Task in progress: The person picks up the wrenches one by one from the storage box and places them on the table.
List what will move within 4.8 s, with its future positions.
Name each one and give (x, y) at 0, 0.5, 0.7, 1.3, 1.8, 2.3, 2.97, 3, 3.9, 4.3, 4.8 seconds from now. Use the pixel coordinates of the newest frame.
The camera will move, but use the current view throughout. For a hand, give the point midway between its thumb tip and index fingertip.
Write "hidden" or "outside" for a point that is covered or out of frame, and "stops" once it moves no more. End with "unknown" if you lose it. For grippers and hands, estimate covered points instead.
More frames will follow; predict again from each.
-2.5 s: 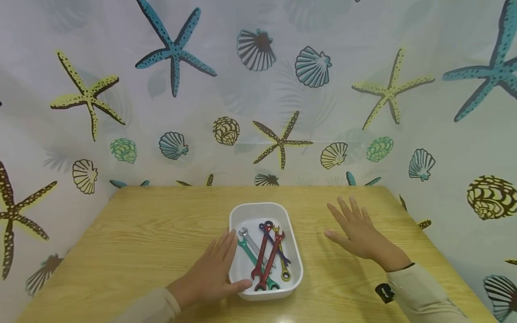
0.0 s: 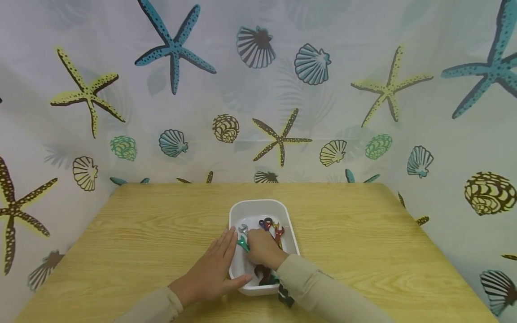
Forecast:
green wrench: (249, 251) (248, 251) (249, 250) (258, 250) (258, 249) (257, 243) (285, 226) (287, 225) (315, 238) (310, 242) (310, 244)
right hand: (252, 246) (251, 251) (253, 250) (254, 240) (254, 231) (256, 224) (283, 208) (286, 207) (309, 221) (305, 226) (305, 230)

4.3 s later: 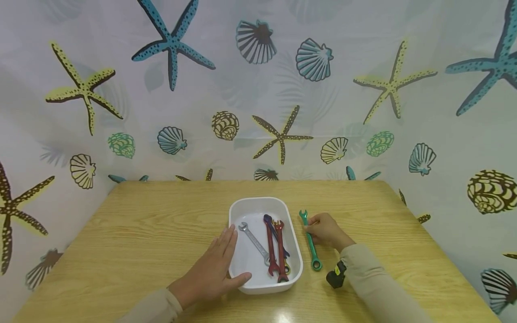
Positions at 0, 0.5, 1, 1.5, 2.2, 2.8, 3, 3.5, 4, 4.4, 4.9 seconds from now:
right hand: (306, 224) (305, 228) (307, 228) (307, 228) (308, 225) (297, 207) (286, 206) (258, 221) (256, 231) (256, 236) (261, 244)

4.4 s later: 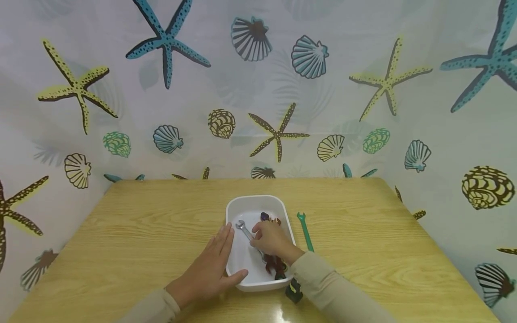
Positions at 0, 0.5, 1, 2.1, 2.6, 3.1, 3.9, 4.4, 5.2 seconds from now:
silver wrench: (254, 241) (253, 243) (253, 244) (253, 243) (251, 239) (252, 240) (251, 240) (261, 222) (311, 222)
right hand: (254, 234) (258, 242) (259, 243) (257, 244) (255, 240) (254, 237) (253, 236) (263, 222) (309, 219)

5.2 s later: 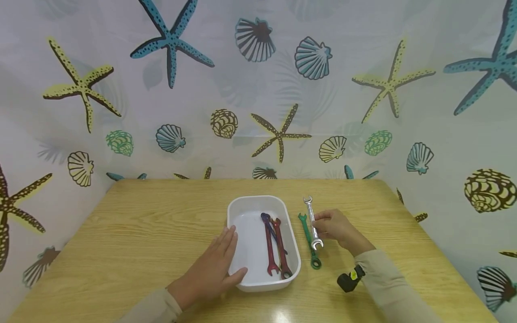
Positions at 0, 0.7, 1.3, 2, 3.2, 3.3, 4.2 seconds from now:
silver wrench: (313, 223) (321, 234) stops
right hand: (311, 220) (319, 230) (321, 234) (322, 235) (311, 217) (306, 213) (268, 230)

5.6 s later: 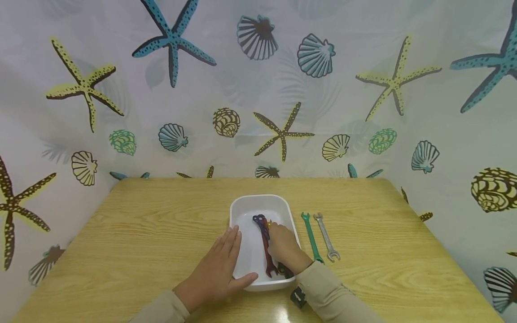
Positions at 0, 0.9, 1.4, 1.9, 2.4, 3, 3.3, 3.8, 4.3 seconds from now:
large reddish-brown wrench: (279, 250) (272, 248) (284, 237) (321, 228) (341, 234) stops
right hand: (271, 234) (265, 232) (277, 219) (314, 212) (333, 221) (334, 224) stops

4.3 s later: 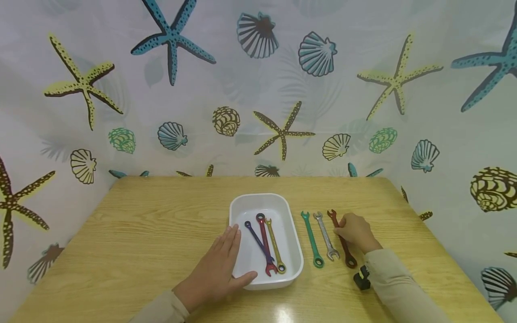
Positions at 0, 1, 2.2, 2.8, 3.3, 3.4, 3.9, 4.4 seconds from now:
right hand: (336, 226) (336, 229) (280, 220) (258, 231) (257, 234) (257, 236) (262, 242) (262, 244)

